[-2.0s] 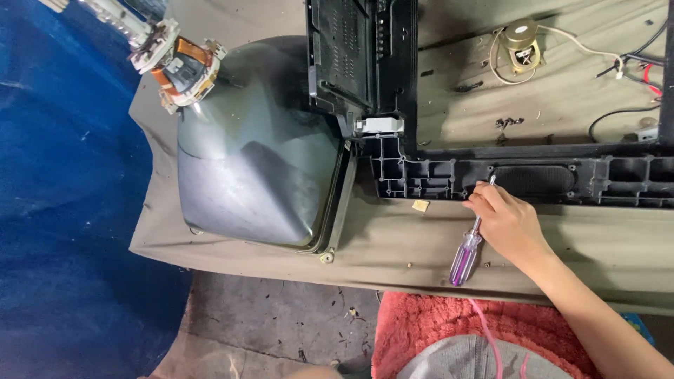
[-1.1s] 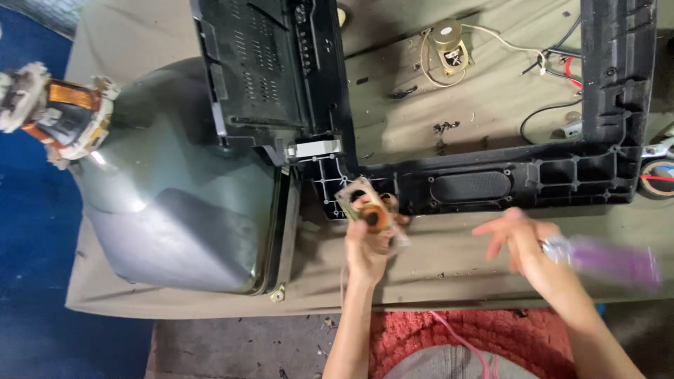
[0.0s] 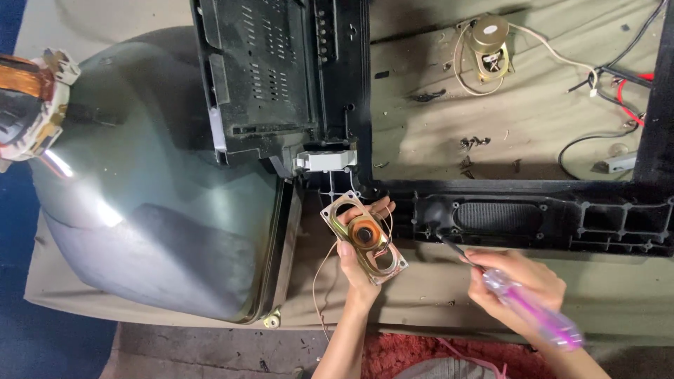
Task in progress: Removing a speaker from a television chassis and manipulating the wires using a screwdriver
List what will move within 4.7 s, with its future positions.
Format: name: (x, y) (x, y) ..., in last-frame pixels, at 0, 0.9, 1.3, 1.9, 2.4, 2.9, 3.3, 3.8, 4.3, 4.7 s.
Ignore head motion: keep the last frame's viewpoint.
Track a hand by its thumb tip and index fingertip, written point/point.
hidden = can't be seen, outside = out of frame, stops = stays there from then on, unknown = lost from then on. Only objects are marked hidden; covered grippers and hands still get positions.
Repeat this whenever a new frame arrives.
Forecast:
purple-handled screwdriver: (516, 297) (529, 267) (573, 282) (650, 294) (634, 282) (657, 279) (662, 302) (636, 343) (535, 296) (626, 327)
oblong metal speaker frame with copper coil and wire: (364, 236) (367, 230) (373, 229) (409, 246) (406, 242) (404, 245) (412, 248) (422, 285) (452, 332) (420, 290)
left hand: (347, 245)/(365, 215) (350, 236)/(366, 210) (356, 238)/(370, 211) (393, 252)/(410, 224) (391, 248)/(404, 219) (392, 251)/(403, 221) (398, 254)/(409, 223) (398, 281)/(435, 263) (420, 318)/(480, 333) (419, 317)/(420, 277)
right hand: (477, 265)/(469, 259) (483, 252)/(485, 245) (508, 248)/(504, 247) (592, 255)/(570, 252) (565, 249)/(562, 254) (598, 248)/(594, 265) (597, 260)/(587, 272) (570, 311)/(546, 309) (481, 321)/(489, 338) (605, 299)/(610, 333)

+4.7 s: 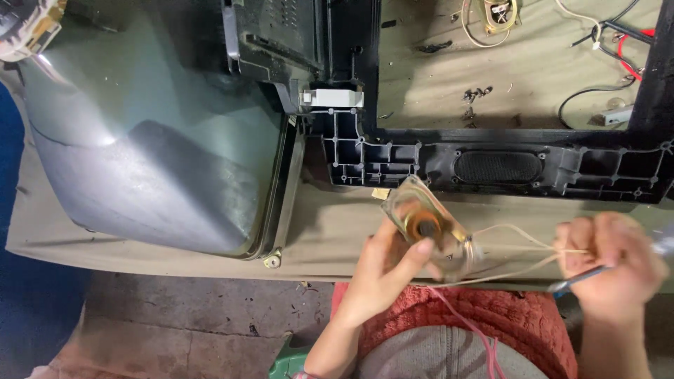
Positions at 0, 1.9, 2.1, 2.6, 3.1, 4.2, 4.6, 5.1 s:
purple-handled screwdriver: (621, 258) hidden (611, 306) (509, 225) (508, 226) (549, 254) outside outside
oblong metal speaker frame with copper coil and wire: (427, 228) (437, 206) (438, 201) (423, 198) (448, 192) (435, 198) (443, 201) (449, 202)
left hand: (429, 246)/(429, 212) (460, 228)/(413, 198) (454, 223)/(412, 187) (402, 217)/(368, 184) (456, 183)/(443, 173) (440, 187)/(433, 186) (448, 195)/(442, 190) (454, 200)/(448, 199)
right hand: (603, 233)/(605, 265) outside/(641, 229) (560, 228)/(535, 219) (476, 209)/(466, 213) (482, 209)/(473, 211) (502, 232)/(501, 177) outside/(641, 164) unknown

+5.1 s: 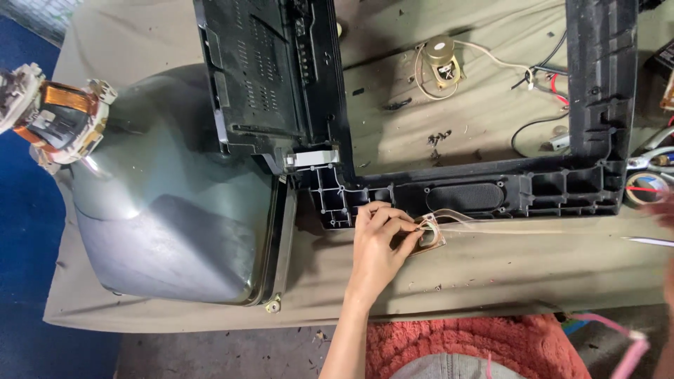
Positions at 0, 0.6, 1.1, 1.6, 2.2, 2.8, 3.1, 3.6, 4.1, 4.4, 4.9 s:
purple-handled screwdriver: (613, 246) (629, 251) (617, 256) (594, 269) (518, 292) (508, 255) (514, 241) (491, 252) (556, 218) (494, 238) (482, 245)
oblong metal speaker frame with copper coil and wire: (423, 235) (411, 237) (402, 238) stops
left hand: (420, 232)/(414, 232) (443, 247)/(445, 235) (507, 378)/(531, 375) (411, 317)/(412, 314) (396, 301)/(403, 307) (443, 319)/(449, 320) (448, 290)/(444, 271) (412, 274)/(426, 272) (398, 306)/(406, 285) (444, 277)/(448, 253) (434, 270)/(435, 256)

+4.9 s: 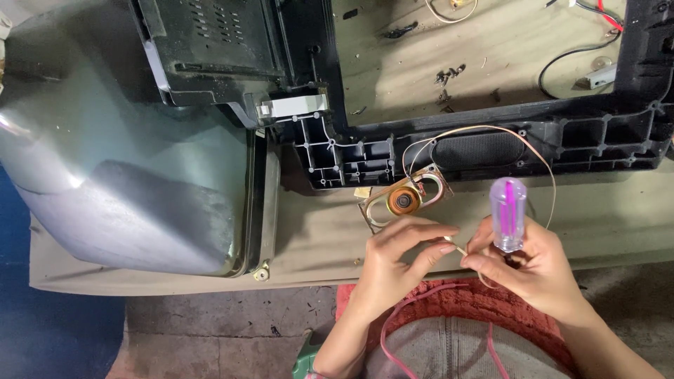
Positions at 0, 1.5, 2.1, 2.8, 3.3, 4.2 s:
purple-handled screwdriver: (509, 217) (485, 245) (505, 243) (511, 243) (512, 233) (510, 233)
left hand: (451, 250)/(452, 233) (450, 258)/(455, 250) (459, 261)/(452, 254) (459, 261)/(463, 245) (451, 246)/(461, 245) (457, 252)/(469, 251)
right hand: (469, 259)/(470, 251) (461, 268)/(461, 276) (461, 270)/(466, 271) (466, 264)/(470, 268) (474, 259)/(473, 263) (474, 260)/(477, 264)

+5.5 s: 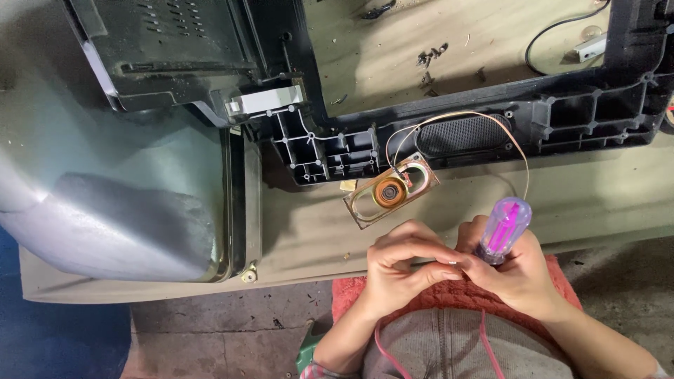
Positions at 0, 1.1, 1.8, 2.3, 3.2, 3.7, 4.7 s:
purple-handled screwdriver: (502, 232) (490, 249) (502, 238) (513, 229) (488, 262) (483, 268) (489, 198)
oblong metal speaker frame with copper coil and wire: (391, 191) (391, 191) (378, 199) (380, 206) (387, 211) (386, 210) (383, 203)
left hand: (458, 275)/(457, 254) (383, 228)/(377, 225) (372, 233)/(340, 184) (369, 234)/(342, 194) (370, 235)/(352, 204) (371, 235)/(355, 208) (374, 231)/(354, 198)
right hand: (465, 260)/(468, 262) (462, 270)/(453, 257) (595, 160)/(601, 152) (477, 227)/(456, 211) (444, 257)/(435, 233) (439, 260)/(431, 237) (434, 208)/(445, 209)

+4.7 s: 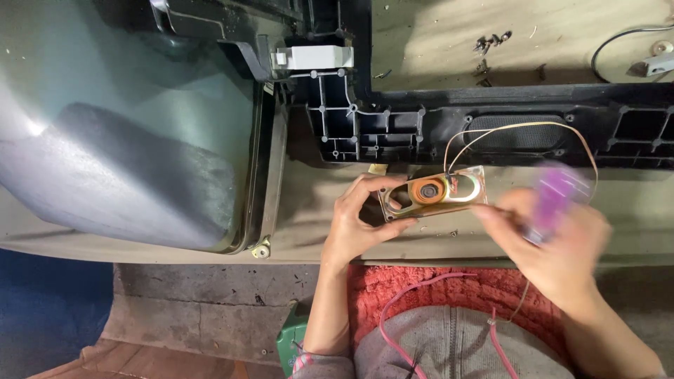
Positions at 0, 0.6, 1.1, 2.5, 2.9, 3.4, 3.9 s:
purple-handled screwdriver: (552, 202) (459, 192) (457, 191) hidden hidden hidden hidden
left hand: (416, 221)/(401, 183) (423, 227)/(412, 191) (430, 225)/(418, 191) (424, 226)/(430, 189) (430, 221)/(434, 189) (431, 218)/(435, 187) (427, 216)/(427, 187)
right hand: (484, 205)/(496, 208) (449, 198)/(468, 200) (449, 197)/(468, 198) unknown

